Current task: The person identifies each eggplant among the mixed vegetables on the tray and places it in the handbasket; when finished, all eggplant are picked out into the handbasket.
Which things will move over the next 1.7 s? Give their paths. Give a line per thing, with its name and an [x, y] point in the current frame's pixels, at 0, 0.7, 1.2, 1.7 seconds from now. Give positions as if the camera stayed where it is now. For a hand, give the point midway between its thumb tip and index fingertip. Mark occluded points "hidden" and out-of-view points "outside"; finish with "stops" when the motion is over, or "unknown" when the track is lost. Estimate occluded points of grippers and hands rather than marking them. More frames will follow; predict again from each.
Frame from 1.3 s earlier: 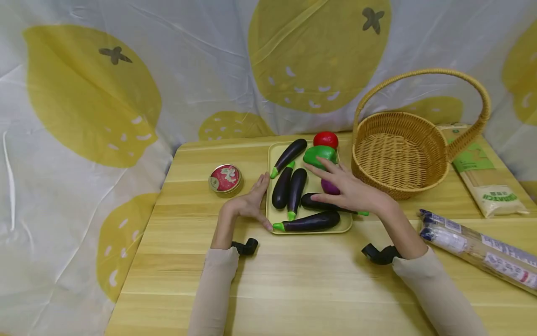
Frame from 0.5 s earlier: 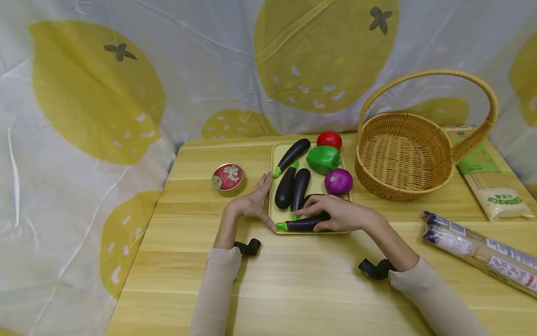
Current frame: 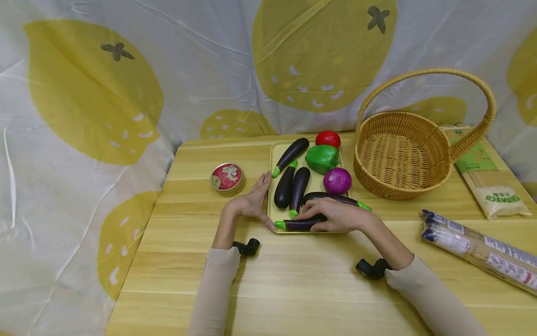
dark purple eggplant: [307, 224] [349, 173] [412, 139] [409, 137]
right hand: [296, 227] [343, 174] [400, 134] [394, 132]

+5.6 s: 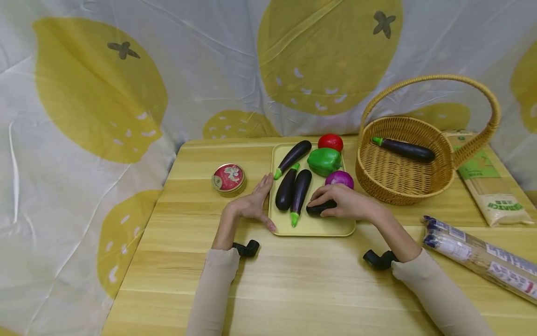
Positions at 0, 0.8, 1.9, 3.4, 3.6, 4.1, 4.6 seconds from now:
dark purple eggplant: [331, 205] [334, 192] [404, 149] [400, 150] [398, 152] [395, 154] [394, 158]
right hand: [309, 213] [315, 198] [379, 135] [373, 141] stops

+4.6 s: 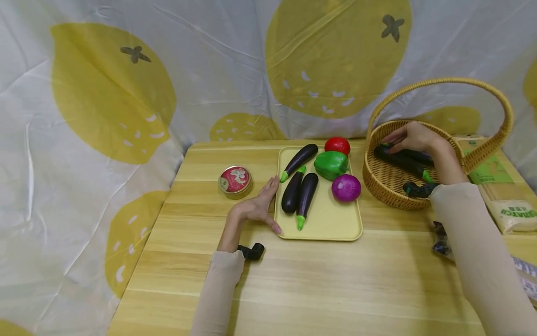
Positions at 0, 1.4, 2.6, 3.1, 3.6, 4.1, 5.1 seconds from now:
dark purple eggplant: [305, 198] [305, 198] [306, 197] [306, 198] [308, 199] [309, 200] [337, 177]
right hand: [380, 146] [309, 182] [303, 184] [300, 187] [301, 188] [301, 190] [331, 167]

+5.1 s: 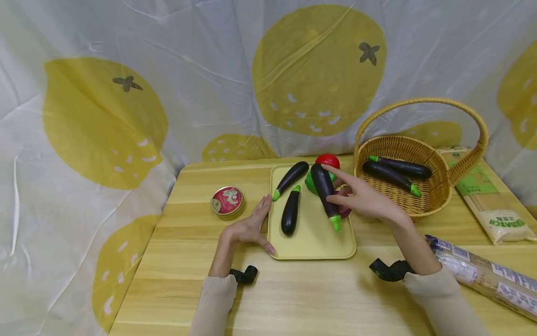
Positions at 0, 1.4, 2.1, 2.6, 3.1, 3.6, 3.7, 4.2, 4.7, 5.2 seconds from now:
dark purple eggplant: [326, 193] [390, 174] [390, 184] [390, 186] [386, 185] stops
right hand: [319, 183] [384, 163] [381, 181] [382, 182] [363, 170] [300, 193] [294, 198] [284, 204] stops

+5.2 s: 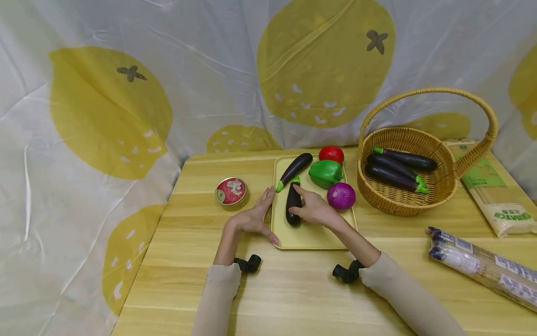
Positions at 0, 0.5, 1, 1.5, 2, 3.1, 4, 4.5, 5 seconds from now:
dark purple eggplant: [294, 203] [297, 202] [321, 181] [381, 178] [399, 173] [393, 189] stops
right hand: [287, 196] [288, 198] [317, 177] [381, 174] [397, 170] [392, 187] [296, 164] [287, 167] [286, 169]

